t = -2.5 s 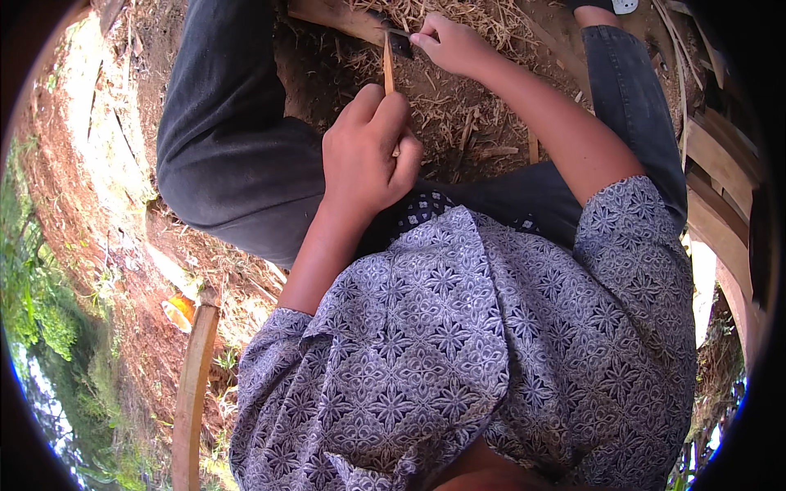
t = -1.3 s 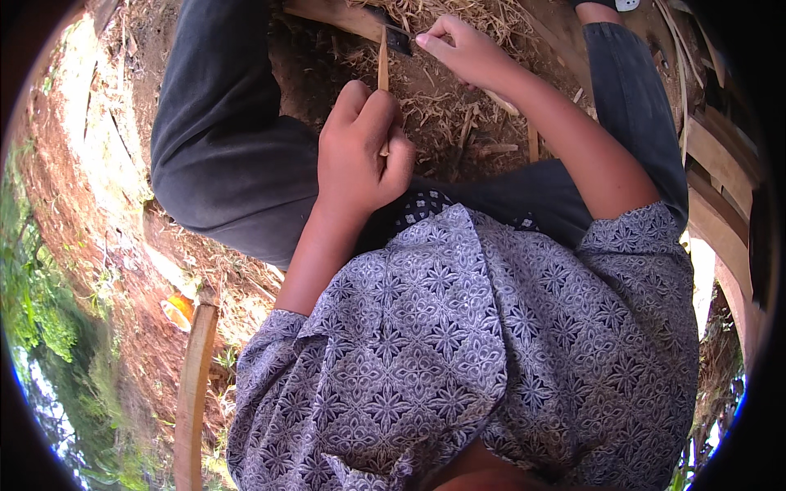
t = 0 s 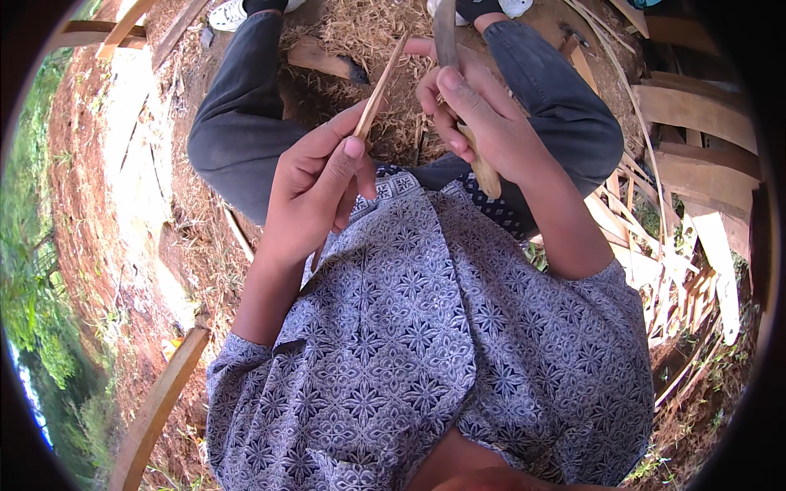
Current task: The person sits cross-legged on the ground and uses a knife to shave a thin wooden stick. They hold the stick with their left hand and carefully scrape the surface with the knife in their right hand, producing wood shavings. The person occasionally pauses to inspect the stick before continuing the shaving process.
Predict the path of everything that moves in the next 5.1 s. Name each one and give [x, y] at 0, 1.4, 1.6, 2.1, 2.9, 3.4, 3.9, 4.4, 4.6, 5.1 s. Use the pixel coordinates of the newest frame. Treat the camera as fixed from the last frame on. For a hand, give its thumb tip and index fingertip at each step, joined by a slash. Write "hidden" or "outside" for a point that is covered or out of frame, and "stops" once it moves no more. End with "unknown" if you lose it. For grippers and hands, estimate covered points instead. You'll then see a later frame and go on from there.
thin pointed wooden stick: [362, 130] [355, 146] [352, 140] [357, 141] [352, 146] [367, 162] [368, 164] [367, 142] [372, 161] [371, 144]
knife with wooden handle: [457, 98] [409, 115] [415, 93] [478, 80] [541, 72] [508, 71] [508, 75] [416, 132] [484, 94] [435, 111]
left hand: [354, 133]/[373, 103] [354, 156]/[363, 104] [354, 149]/[361, 97] [359, 153]/[365, 98] [354, 159]/[357, 108] [371, 168]/[377, 114] [369, 171]/[377, 117] [361, 142]/[379, 106] [364, 160]/[382, 118] [364, 146]/[384, 110]
right hand: [439, 71]/[409, 70] [413, 126]/[411, 119] [417, 105]/[415, 100] [456, 61]/[449, 59] [523, 14]/[519, 27] [490, 34]/[488, 40] [485, 43]/[481, 50] [424, 141]/[414, 127] [467, 64]/[463, 66] [442, 115]/[435, 114]

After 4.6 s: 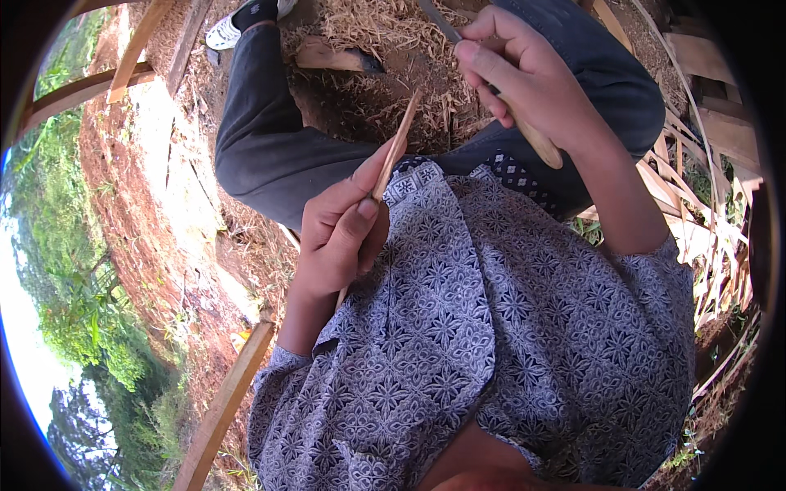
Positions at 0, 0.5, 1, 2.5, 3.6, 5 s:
thin pointed wooden stick: [379, 187] [375, 170] [376, 168] [367, 167] [373, 173] [374, 187]
knife with wooden handle: [491, 86] [430, 128] [476, 77] [433, 111] [448, 101] [436, 126]
left hand: [368, 193]/[385, 134] [364, 178]/[386, 125] [367, 177]/[383, 125] [354, 180]/[364, 129] [365, 183]/[373, 128] [371, 203]/[384, 138]
right hand: [463, 56]/[461, 56] [436, 135]/[434, 129] [456, 68]/[455, 69] [418, 129]/[418, 104] [431, 115]/[432, 92] [428, 122]/[389, 104]

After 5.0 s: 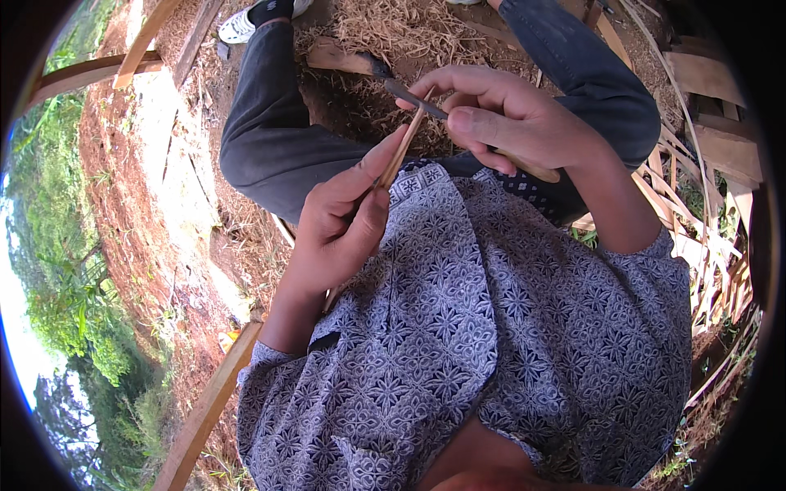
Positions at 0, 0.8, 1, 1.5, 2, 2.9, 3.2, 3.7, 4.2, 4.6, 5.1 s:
thin pointed wooden stick: [388, 177] [380, 167] [379, 166] [387, 159] [396, 151] [395, 161] [396, 160] [395, 169] [401, 161] [401, 154] [398, 146]
knife with wooden handle: [452, 122] [439, 117] [447, 125] [456, 123] [466, 137] [468, 139] [466, 138] [469, 138] [471, 140] [454, 126] [445, 119]
left hand: [384, 192]/[400, 132] [376, 183]/[387, 127] [380, 179]/[384, 127] [384, 170]/[403, 140] [389, 177]/[395, 135] [398, 176]/[405, 174] [392, 175]/[388, 160] [388, 161]/[415, 180] [396, 175]/[400, 166] [395, 169]/[399, 160] [390, 159]/[393, 148]
right hand: [446, 117]/[408, 99] [422, 126]/[390, 99] [423, 116]/[386, 95] [436, 112]/[398, 97] [442, 119]/[410, 103] [452, 124]/[417, 108] [449, 122]/[416, 108] [457, 125]/[418, 108] [458, 127]/[423, 109] [448, 127]/[419, 106] [438, 122]/[414, 92]

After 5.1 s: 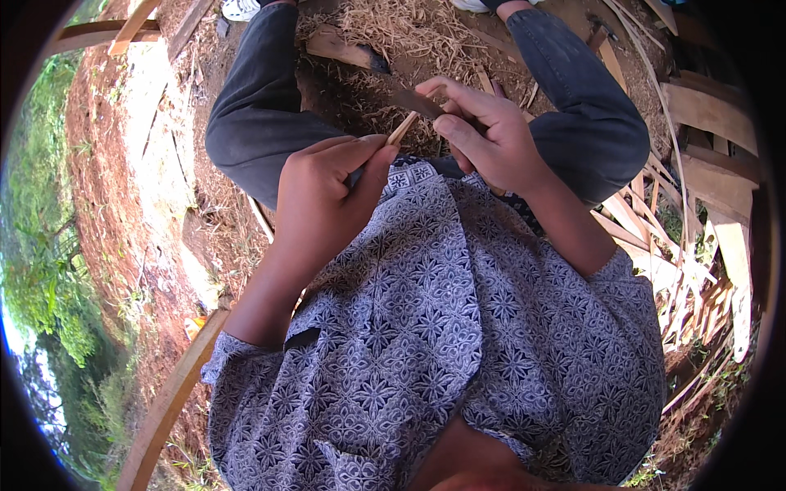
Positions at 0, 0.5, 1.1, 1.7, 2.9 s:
thin pointed wooden stick: [394, 139] [364, 119] [361, 58] [388, 69] [402, 63]
knife with wooden handle: [445, 118] [474, 109] [471, 110] [436, 71] [439, 63]
left hand: [385, 151]/[389, 141] [356, 119]/[384, 129] [357, 63]/[352, 64] [381, 80]/[375, 81] [387, 82]/[389, 81]
right hand: [438, 120]/[418, 88] [470, 72]/[441, 64] [464, 97]/[456, 93] [427, 60]/[435, 79] [436, 57]/[453, 81]

